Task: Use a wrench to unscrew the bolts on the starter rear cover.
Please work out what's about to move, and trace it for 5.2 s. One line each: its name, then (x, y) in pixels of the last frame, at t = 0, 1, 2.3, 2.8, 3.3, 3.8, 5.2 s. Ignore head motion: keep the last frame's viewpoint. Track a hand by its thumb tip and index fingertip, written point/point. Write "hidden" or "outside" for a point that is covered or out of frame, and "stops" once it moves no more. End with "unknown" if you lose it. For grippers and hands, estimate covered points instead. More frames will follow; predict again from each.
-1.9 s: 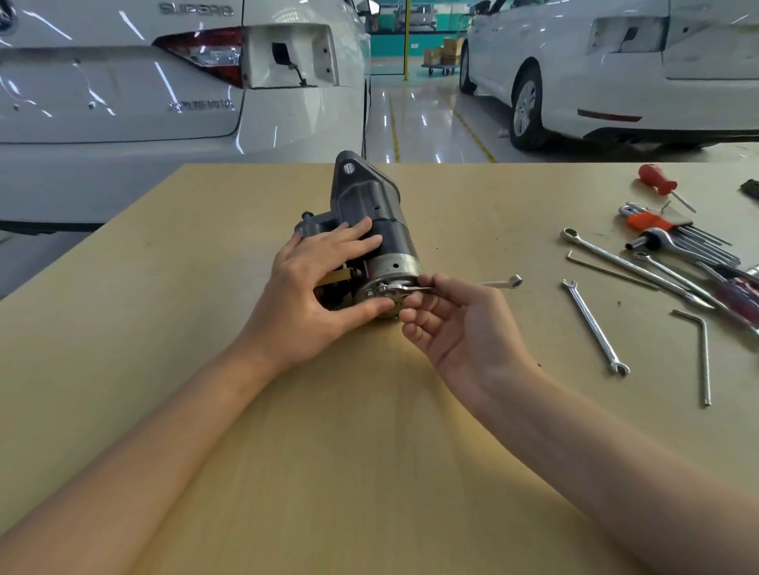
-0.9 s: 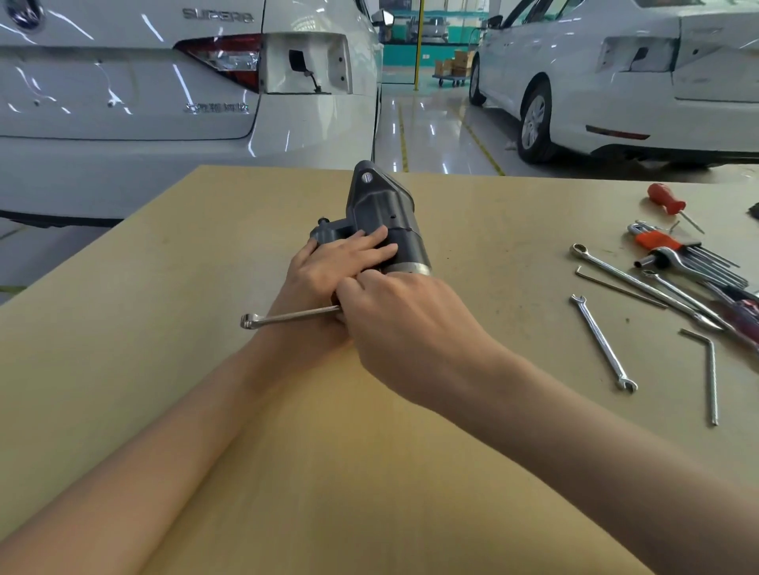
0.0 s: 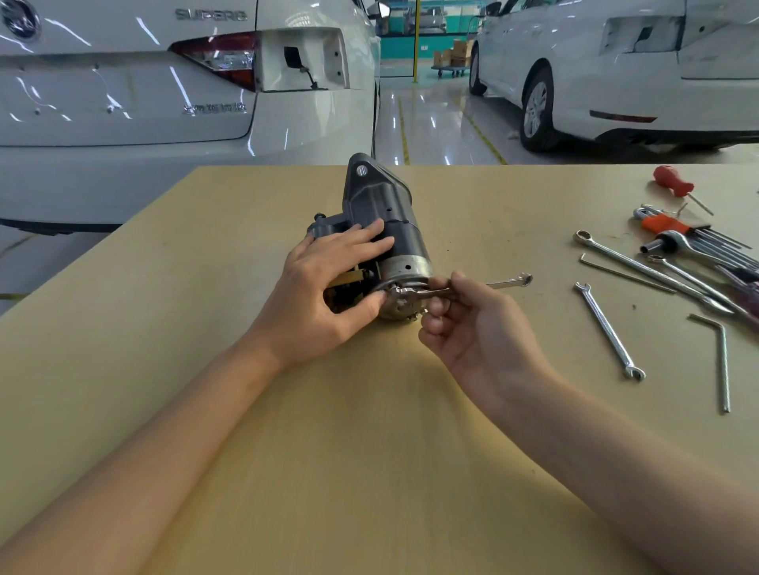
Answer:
silver combination wrench: (463, 288) (404, 226) (457, 288) (479, 272) (472, 283) (352, 240) (467, 287)
black and silver starter motor: (382, 236) (379, 233) (381, 234) (381, 235) (381, 235) (377, 216) (377, 238)
left hand: (385, 290)/(391, 232) (382, 295)/(391, 238) (388, 279)/(393, 289) (402, 312)/(410, 247) (402, 299)/(405, 241) (350, 274)/(370, 227) (326, 250)/(314, 247)
right hand: (445, 275)/(429, 285) (382, 245)/(382, 264) (461, 283)/(450, 286) (490, 250)/(474, 269) (480, 267)/(463, 281) (346, 251)/(347, 254) (470, 280)/(465, 279)

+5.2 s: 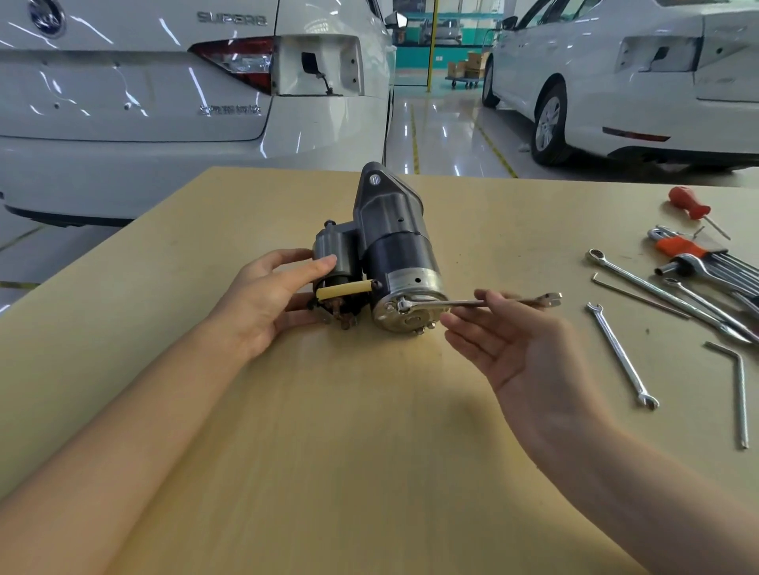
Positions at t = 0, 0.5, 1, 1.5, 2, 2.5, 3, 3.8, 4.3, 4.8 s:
silver combination wrench: (478, 303) (321, 349) (471, 295) (486, 308) (479, 309) (442, 242) (321, 354) (478, 311) (489, 286) (404, 320)
black and silver starter motor: (387, 248) (388, 246) (392, 247) (392, 248) (393, 247) (391, 247) (391, 245) (391, 247) (396, 248) (456, 234)
left hand: (335, 258)/(322, 253) (341, 261)/(326, 254) (344, 256)/(328, 255) (344, 258)/(327, 254) (343, 259)/(330, 254) (344, 260)/(329, 255) (343, 258)/(328, 252) (349, 268)/(327, 251) (356, 269)/(333, 253) (414, 257)/(391, 243)
right hand: (481, 297)/(476, 295) (325, 328)/(309, 339) (460, 288)/(456, 301) (484, 302)/(483, 303) (476, 303)/(475, 303) (428, 244)/(436, 257) (341, 348)/(340, 343) (480, 295)/(473, 306) (489, 267)/(482, 279) (418, 303)/(397, 295)

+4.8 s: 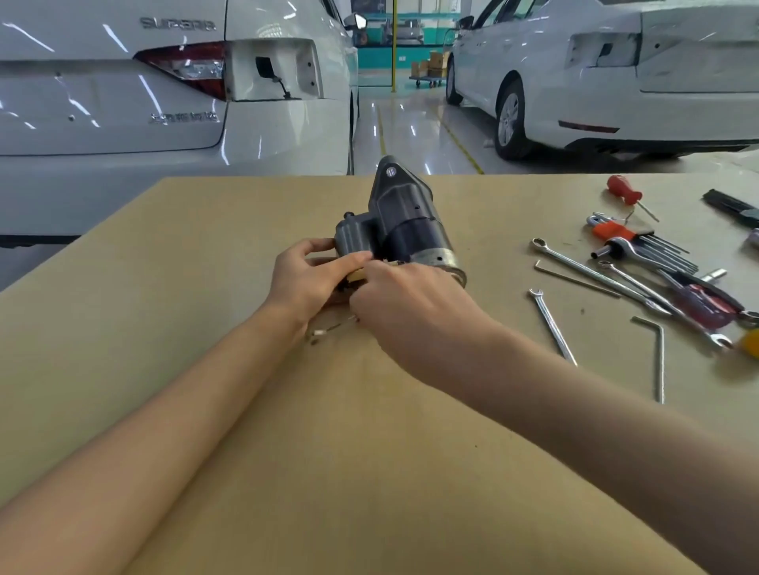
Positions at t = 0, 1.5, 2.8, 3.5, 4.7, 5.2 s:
silver combination wrench: (351, 319) (496, 267) (493, 286) (367, 307) (499, 275) (375, 327)
left hand: (364, 257)/(342, 244) (364, 250)/(346, 231) (364, 247)/(341, 228) (367, 251)/(350, 237) (362, 252)/(343, 233) (365, 248)/(344, 231)
right hand: (363, 301)/(343, 294) (495, 249)/(487, 259) (495, 270)/(487, 277) (374, 301)/(377, 303) (496, 260)/(479, 269) (376, 321)/(392, 323)

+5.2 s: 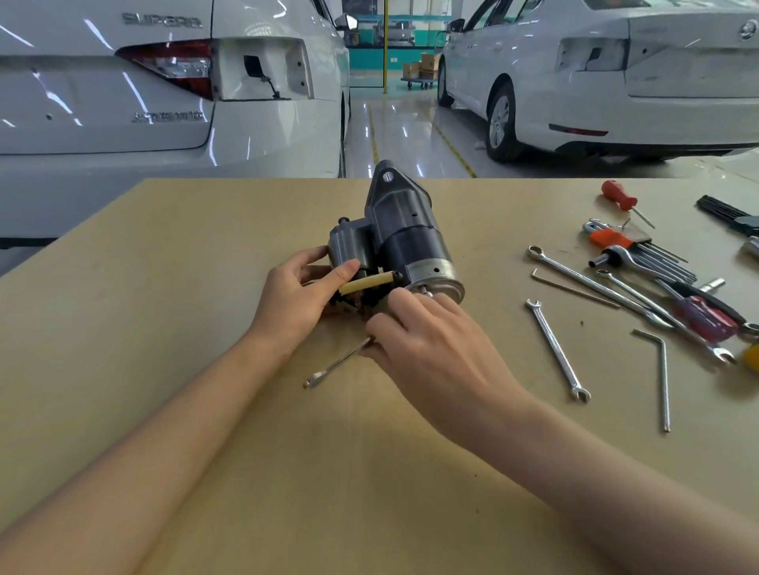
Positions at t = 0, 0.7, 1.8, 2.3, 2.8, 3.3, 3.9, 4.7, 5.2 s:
silver combination wrench: (365, 344) (497, 297) (364, 330) (484, 290) (493, 303) (364, 318) (508, 279) (495, 301) (413, 257)
right hand: (366, 337)/(383, 339) (489, 279)/(478, 290) (370, 323)/(387, 322) (467, 277)/(458, 295) (475, 290)/(461, 294) (382, 319)/(394, 320) (488, 273)/(476, 288) (468, 287)/(457, 289) (400, 276)/(412, 289)

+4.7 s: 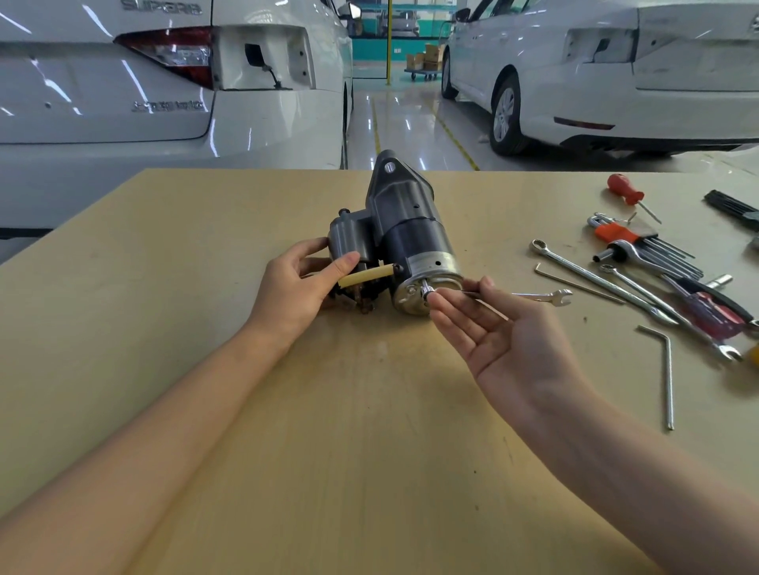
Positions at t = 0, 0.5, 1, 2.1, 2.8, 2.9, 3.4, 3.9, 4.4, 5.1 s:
silver combination wrench: (496, 295) (413, 250) (468, 269) (503, 270) (444, 302) (468, 303) (497, 305) (442, 246) (442, 312) (502, 283)
right hand: (468, 281)/(458, 283) (399, 269)/(411, 283) (437, 274)/(434, 303) (476, 264)/(460, 272) (410, 306)/(413, 330) (445, 295)/(434, 318) (469, 289)/(458, 291) (419, 262)/(420, 276) (399, 317)/(397, 341) (469, 269)/(455, 275)

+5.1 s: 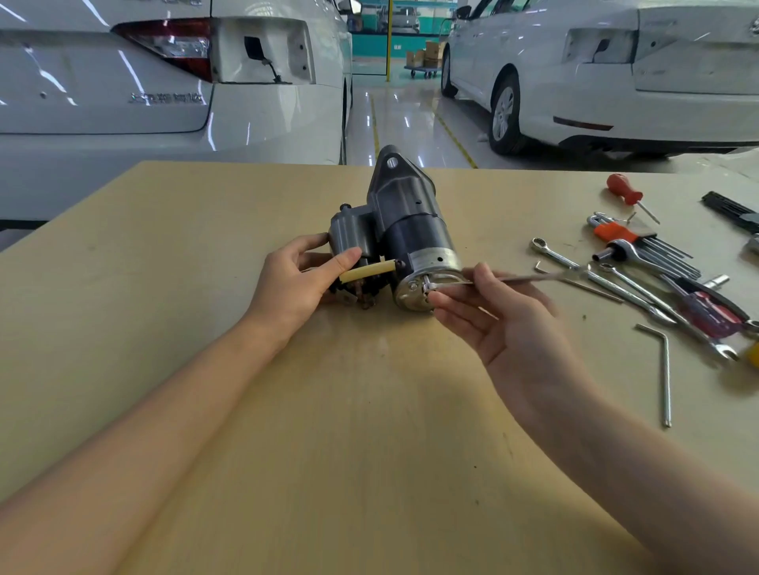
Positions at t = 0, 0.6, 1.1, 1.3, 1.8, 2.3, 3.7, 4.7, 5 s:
silver combination wrench: (505, 280) (364, 342) (489, 302) (494, 300) (376, 270) (446, 299) (501, 260) (498, 297) (501, 300)
right hand: (472, 266)/(458, 272) (383, 344)/(392, 344) (468, 288)/(460, 293) (474, 284)/(460, 286) (387, 281)/(397, 291) (403, 302)/(397, 330) (469, 254)/(454, 270) (473, 285)/(461, 296) (472, 285)/(460, 287)

